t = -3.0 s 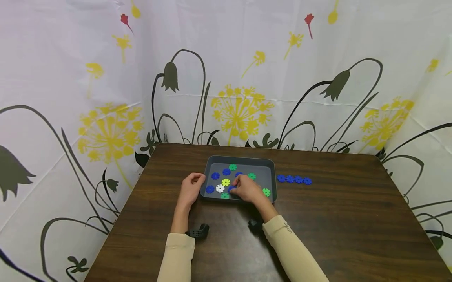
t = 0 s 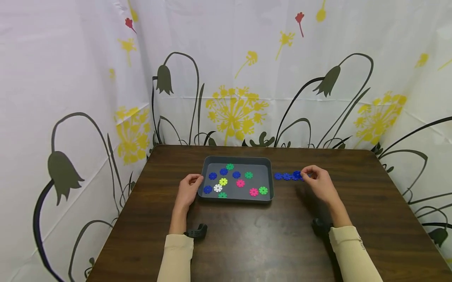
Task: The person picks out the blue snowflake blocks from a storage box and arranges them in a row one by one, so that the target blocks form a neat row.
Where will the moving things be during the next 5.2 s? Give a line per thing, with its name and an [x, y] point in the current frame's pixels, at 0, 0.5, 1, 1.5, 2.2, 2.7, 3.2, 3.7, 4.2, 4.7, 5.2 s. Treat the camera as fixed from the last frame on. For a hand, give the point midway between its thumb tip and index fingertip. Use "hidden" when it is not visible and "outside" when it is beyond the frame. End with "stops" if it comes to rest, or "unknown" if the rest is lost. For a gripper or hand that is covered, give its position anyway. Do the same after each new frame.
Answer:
blue snowflake block: [297, 174] [314, 174] [314, 177] stops
right hand: [291, 173] [307, 174] [307, 176] [307, 175] [305, 171] [283, 165] [259, 166] [240, 170] [229, 172] stops

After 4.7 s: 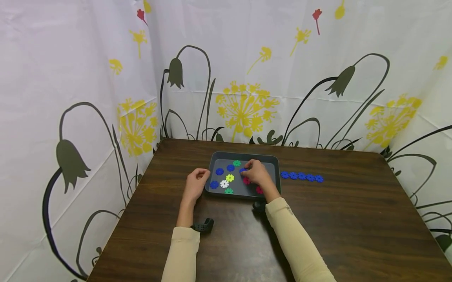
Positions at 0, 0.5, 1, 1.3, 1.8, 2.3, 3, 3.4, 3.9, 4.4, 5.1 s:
blue snowflake block: [243, 172] [244, 171] [243, 173] [246, 173] [251, 173] [261, 170] [283, 168] [296, 169] [316, 170] [329, 174] [329, 179]
right hand: [235, 170] [236, 170] [238, 173] [240, 173] [245, 173] [255, 170] [278, 169] [290, 169] [310, 171] [322, 173] [323, 177]

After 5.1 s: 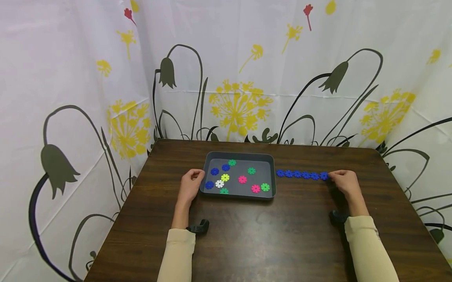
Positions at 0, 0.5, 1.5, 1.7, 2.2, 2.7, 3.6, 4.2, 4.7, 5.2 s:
right hand: [318, 174] [320, 172] [292, 164] [286, 160] [271, 155] [255, 150] [222, 160] [217, 165] stops

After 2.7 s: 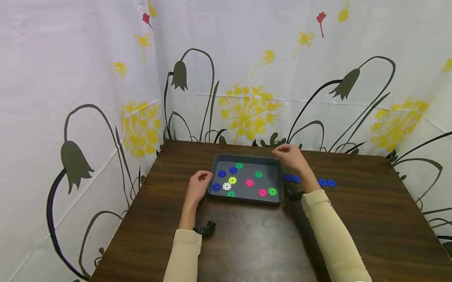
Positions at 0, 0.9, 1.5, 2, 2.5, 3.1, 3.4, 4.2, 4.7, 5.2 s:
blue snowflake block: [233, 170] [233, 170] [233, 170] [233, 170] [233, 170] [240, 166] [248, 165] [275, 160] [294, 160] [315, 167]
right hand: [263, 153] [230, 162] [224, 167] [226, 169] [227, 167] [234, 163] [242, 162] [269, 158] [287, 159] [309, 165]

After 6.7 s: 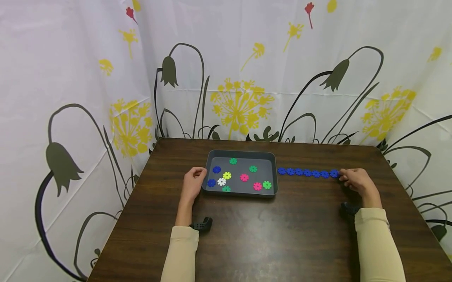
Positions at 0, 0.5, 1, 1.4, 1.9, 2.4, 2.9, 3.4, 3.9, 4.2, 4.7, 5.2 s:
right hand: [328, 173] [327, 172] [324, 169] [311, 163] [292, 156] [268, 153] [249, 149] [232, 151] [217, 161] [211, 163] [209, 169] [211, 167]

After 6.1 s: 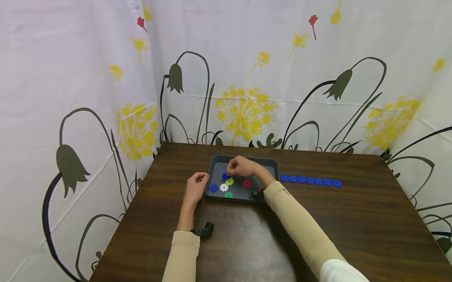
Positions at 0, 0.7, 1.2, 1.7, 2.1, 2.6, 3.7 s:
blue snowflake block: [226, 176] [242, 173] [255, 169] [275, 174] [298, 175] [323, 179] [347, 182]
right hand: [221, 173] [236, 170] [250, 167] [270, 172] [293, 173] [317, 177] [340, 181]

